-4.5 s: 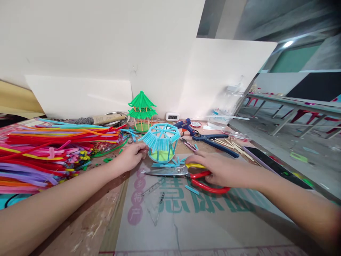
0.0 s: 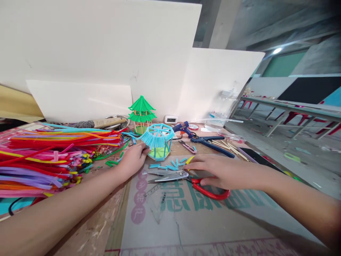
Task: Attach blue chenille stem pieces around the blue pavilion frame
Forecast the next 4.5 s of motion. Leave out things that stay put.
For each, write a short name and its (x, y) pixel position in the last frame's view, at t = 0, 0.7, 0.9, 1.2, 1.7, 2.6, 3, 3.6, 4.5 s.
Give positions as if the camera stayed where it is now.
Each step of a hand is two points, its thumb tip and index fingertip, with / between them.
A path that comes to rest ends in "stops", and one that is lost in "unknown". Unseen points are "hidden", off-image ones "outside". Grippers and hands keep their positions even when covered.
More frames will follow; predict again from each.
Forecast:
right hand: (202, 181)/(184, 170) (162, 148)/(162, 130) (164, 150)/(164, 133) (164, 149)/(165, 136) (164, 149)/(162, 139) (161, 153)/(160, 137) (173, 136)/(173, 134) (165, 154)/(162, 138) (164, 152)/(164, 138)

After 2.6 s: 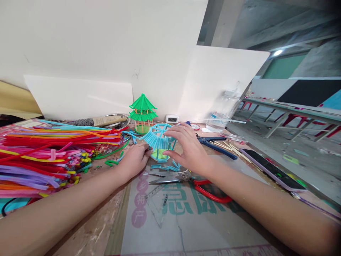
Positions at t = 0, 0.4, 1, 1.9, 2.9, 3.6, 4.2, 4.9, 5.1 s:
blue chenille pavilion frame: (159, 142) (161, 141) (159, 143) (159, 143) (160, 140) (153, 136) (159, 141) stops
right hand: (164, 153)/(162, 136) (177, 135)/(177, 134) (167, 154)/(165, 138) (166, 152)/(167, 137) (195, 130)/(194, 133) (176, 142)/(175, 143) (174, 147)/(175, 150) (174, 167)/(169, 168) (172, 167)/(168, 169)

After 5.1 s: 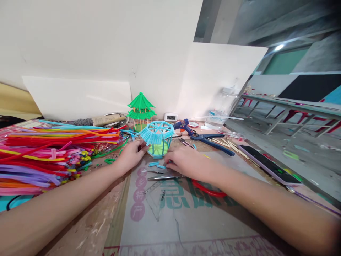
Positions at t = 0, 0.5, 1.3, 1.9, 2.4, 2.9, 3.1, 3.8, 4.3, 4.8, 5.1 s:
dark blue hot glue gun: (182, 125) (182, 125) (191, 108) (192, 135) (188, 138) (185, 138) (185, 138) (187, 138) (189, 140) stops
right hand: (169, 164)/(166, 166) (195, 128)/(197, 128) (190, 117)/(188, 121) (188, 146)/(186, 146) (185, 146)/(189, 149) (183, 147)/(182, 143) (183, 147)/(181, 141) (183, 146)/(180, 138) (182, 148)/(183, 146) (183, 149)/(180, 142) (186, 147)/(181, 140)

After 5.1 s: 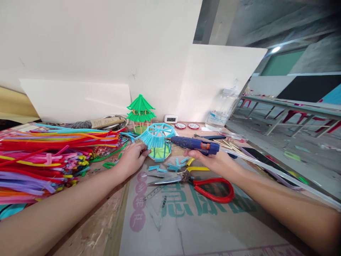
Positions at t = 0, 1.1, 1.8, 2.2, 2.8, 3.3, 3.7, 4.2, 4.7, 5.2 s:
right hand: (188, 151)/(182, 143) (187, 151)/(184, 139) (187, 151)/(184, 139) (187, 151)/(183, 142) (187, 151)/(185, 142) (186, 152)/(182, 143) (186, 151)/(183, 143) (186, 152)/(185, 146) (187, 150)/(187, 148) (188, 151)/(187, 145)

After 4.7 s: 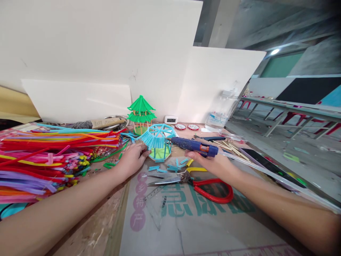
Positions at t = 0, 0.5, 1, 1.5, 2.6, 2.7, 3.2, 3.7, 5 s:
dark blue hot glue gun: (196, 146) (195, 146) (197, 146) (196, 146) (195, 146) (195, 146) (195, 146) (189, 151) hidden
left hand: (150, 150)/(145, 157) (149, 150)/(144, 157) (150, 151)/(145, 156) (149, 150)/(145, 157) (150, 150)/(144, 157) (150, 150)/(145, 157) (150, 150)/(145, 157) (150, 150)/(145, 156) (144, 148)/(143, 150)

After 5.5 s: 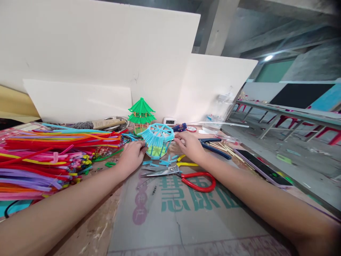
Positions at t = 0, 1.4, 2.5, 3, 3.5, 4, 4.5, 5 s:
right hand: (175, 140)/(174, 140) (168, 141)/(169, 147) (162, 141)/(164, 150) (159, 143)/(162, 151) (162, 142)/(162, 152) (167, 138)/(170, 147) (162, 151)/(161, 136) (162, 148)/(161, 137)

